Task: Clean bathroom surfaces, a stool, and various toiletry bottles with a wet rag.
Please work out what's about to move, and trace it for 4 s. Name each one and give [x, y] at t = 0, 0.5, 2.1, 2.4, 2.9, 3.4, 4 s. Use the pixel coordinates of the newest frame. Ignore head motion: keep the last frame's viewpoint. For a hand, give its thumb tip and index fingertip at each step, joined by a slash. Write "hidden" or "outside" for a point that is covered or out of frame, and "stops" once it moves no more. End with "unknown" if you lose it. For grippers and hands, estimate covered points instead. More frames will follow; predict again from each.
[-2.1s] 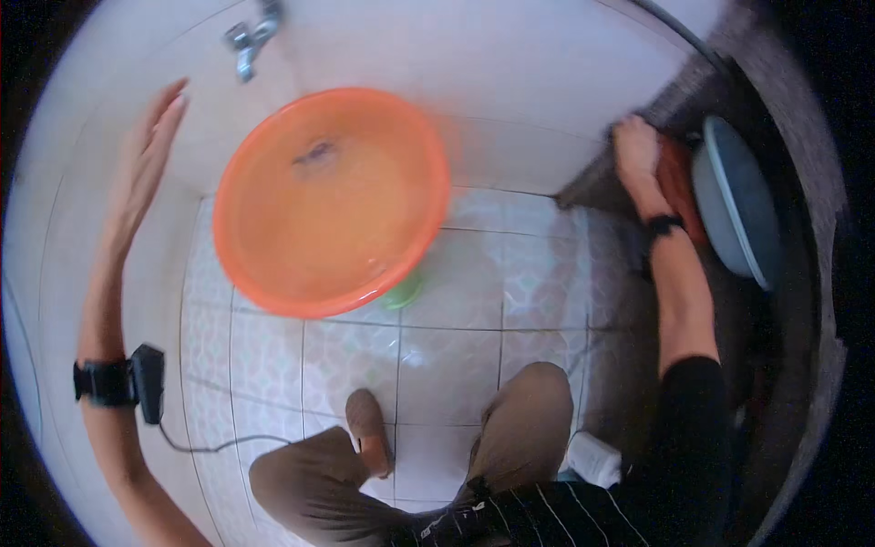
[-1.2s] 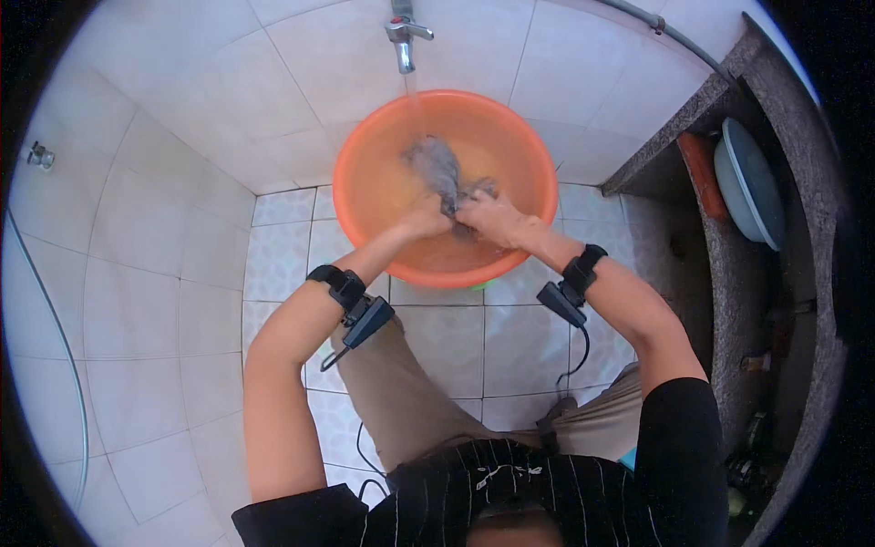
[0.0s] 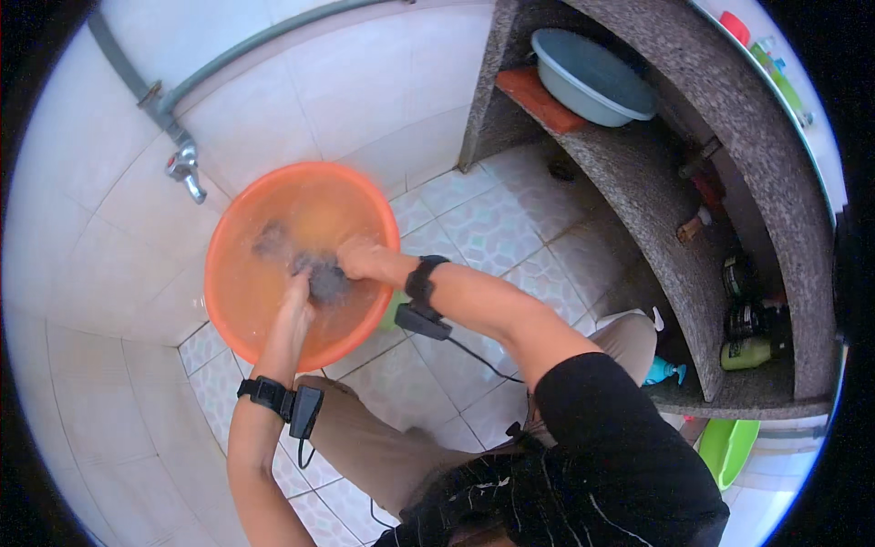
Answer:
gray rag: [323, 278] [326, 220] [371, 176] [543, 151] outside [226, 77] [291, 35]
left hand: [304, 259]/[305, 256] [303, 185]/[305, 187] [279, 174]/[272, 166] [143, 119]/[112, 78] [156, 148]/[109, 73] [149, 151]/[102, 80] [157, 149]/[108, 75]
right hand: [335, 261]/[329, 254] [322, 178]/[318, 196] [370, 145]/[364, 171] [526, 139]/[533, 128] [315, 3]/outside [266, 55]/[242, 47] [310, 32]/[294, 19]

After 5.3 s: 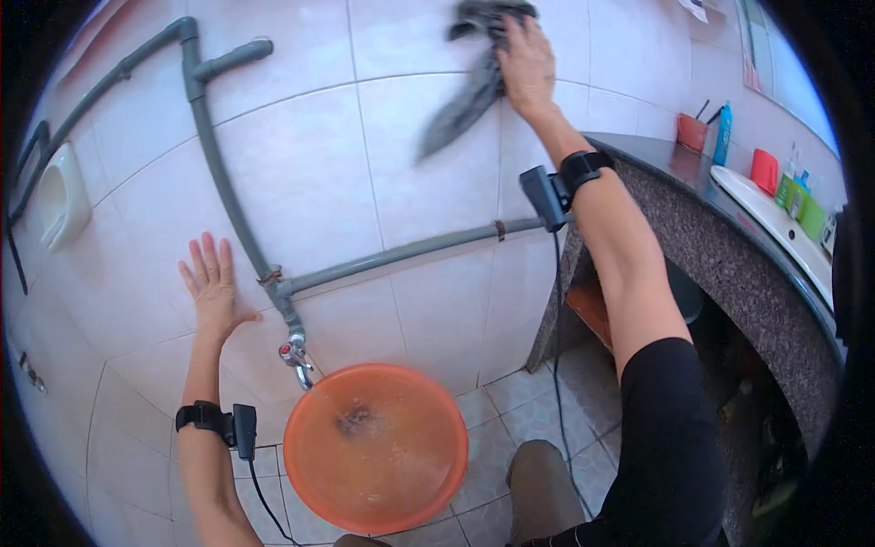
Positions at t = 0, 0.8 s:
gray rag: [479, 62] [516, 227]
left hand: [256, 319]/[222, 236] [280, 246]/[216, 210]
right hand: [500, 48]/[506, 22] [549, 228]/[539, 210]

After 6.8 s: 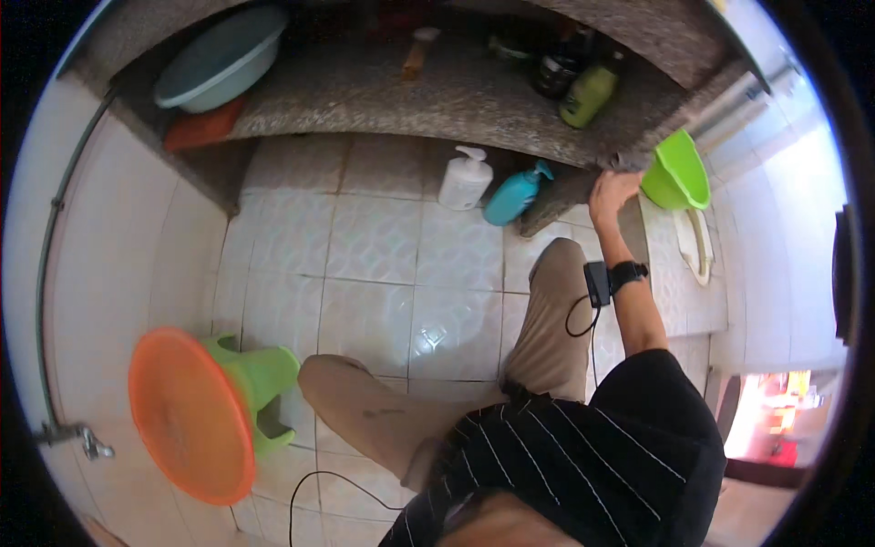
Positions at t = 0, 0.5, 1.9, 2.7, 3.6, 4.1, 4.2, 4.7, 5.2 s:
gray rag: [623, 164] [563, 203] [217, 402] [211, 404] [219, 419] [213, 394] [213, 394] [204, 362] [194, 371]
orange plastic basin: [191, 414] [191, 414] [191, 414] [197, 420] [202, 430] stops
chrome faucet handle: [93, 444] [93, 444] hidden [92, 443] hidden hidden hidden [74, 429] hidden
right hand: [616, 171]/[638, 169] [575, 194]/[584, 181] [227, 375]/[213, 331] [220, 386]/[211, 339] [235, 404]/[215, 404] [212, 377]/[206, 371] [207, 364]/[194, 356] [199, 343]/[189, 318] [191, 359]/[189, 337]

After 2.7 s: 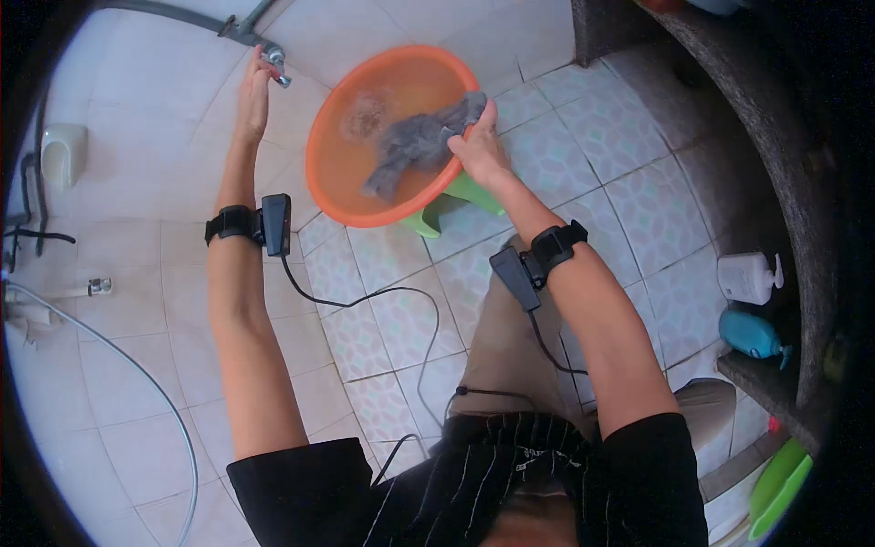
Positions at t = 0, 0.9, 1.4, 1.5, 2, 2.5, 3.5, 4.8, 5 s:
gray rag: [421, 141] [408, 156] [429, 138] [428, 137] [451, 113] [439, 107] [461, 104] [622, 117] [605, 114]
orange plastic basin: [396, 135] [392, 144] [392, 144] [389, 145] [392, 146] [388, 142] [399, 148] [539, 150] [527, 154]
left hand: [262, 66]/[276, 71] [284, 40]/[277, 43] [373, 112]/[340, 92] [366, 128]/[333, 105] [328, 139]/[322, 135] [316, 138]/[314, 144] [318, 128]/[326, 131] [457, 88]/[468, 90] [449, 101]/[457, 102]
right hand: [448, 139]/[483, 106] [437, 163]/[419, 145] [446, 127]/[446, 119] [456, 115]/[450, 100] [468, 98]/[481, 75] [450, 97]/[466, 84] [464, 76]/[479, 75] [638, 102]/[642, 107] [621, 93]/[628, 98]

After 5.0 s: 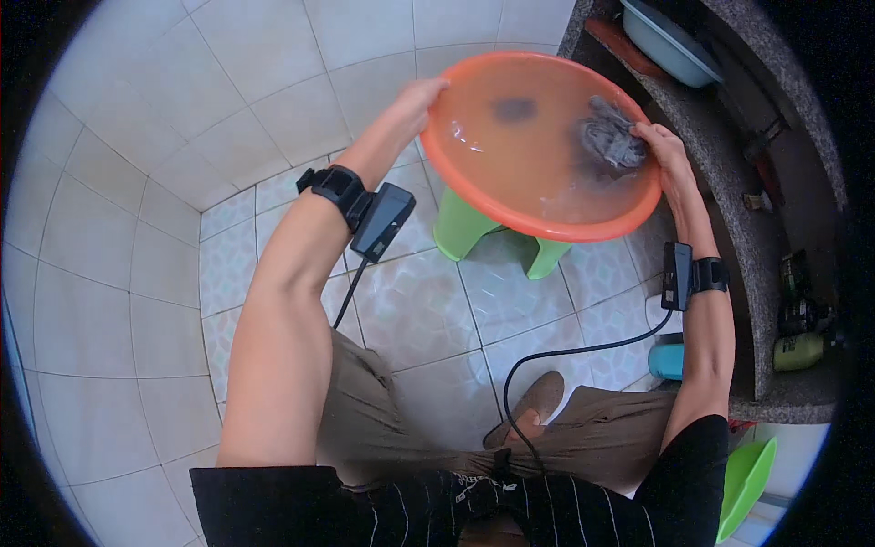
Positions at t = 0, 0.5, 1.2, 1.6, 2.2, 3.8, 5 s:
gray rag: [611, 139] [475, 120] [403, 193] [432, 193] [419, 177] [413, 211] [514, 121]
orange plastic basin: [541, 146] [395, 126] [347, 195] [381, 186] [393, 168] stops
green plastic stool: [495, 235] [495, 235] [495, 235] [495, 235] [495, 235] [495, 235] [569, 162]
left hand: [454, 77]/[456, 84] [298, 79]/[303, 82] [251, 162]/[258, 172] [296, 171]/[303, 177] [325, 160]/[313, 141] [423, 193]/[422, 188] [493, 138]/[507, 152]
right hand: [635, 126]/[637, 132] [504, 83]/[509, 88] [416, 181]/[432, 183] [443, 178]/[453, 183] [411, 183]/[410, 173] [447, 172]/[447, 170] [511, 133]/[507, 112]

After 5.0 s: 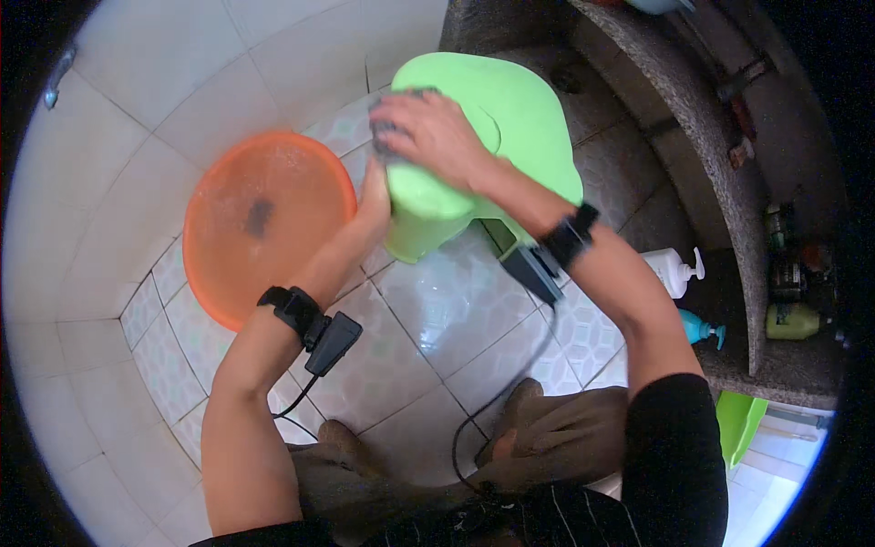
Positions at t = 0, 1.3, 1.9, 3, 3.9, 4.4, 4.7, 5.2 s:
gray rag: [392, 123] [527, 76] [449, 140] [311, 225] [515, 255] [644, 357] [620, 369] [632, 373]
green plastic stool: [481, 148] [481, 151] [470, 132] [456, 119] stops
left hand: [379, 145]/[405, 150] [387, 154]/[401, 168] [397, 134]/[414, 145] [290, 203]/[306, 201] [548, 191]/[532, 199] [560, 498]/[592, 514] [547, 535]/[590, 487] [620, 434]/[651, 427]
right hand: [392, 142]/[381, 114] [519, 83]/[525, 66] [465, 179]/[442, 134] [294, 210]/[297, 194] [542, 195]/[513, 212] [647, 345]/[647, 329] [622, 370]/[625, 353] [641, 366]/[646, 357]

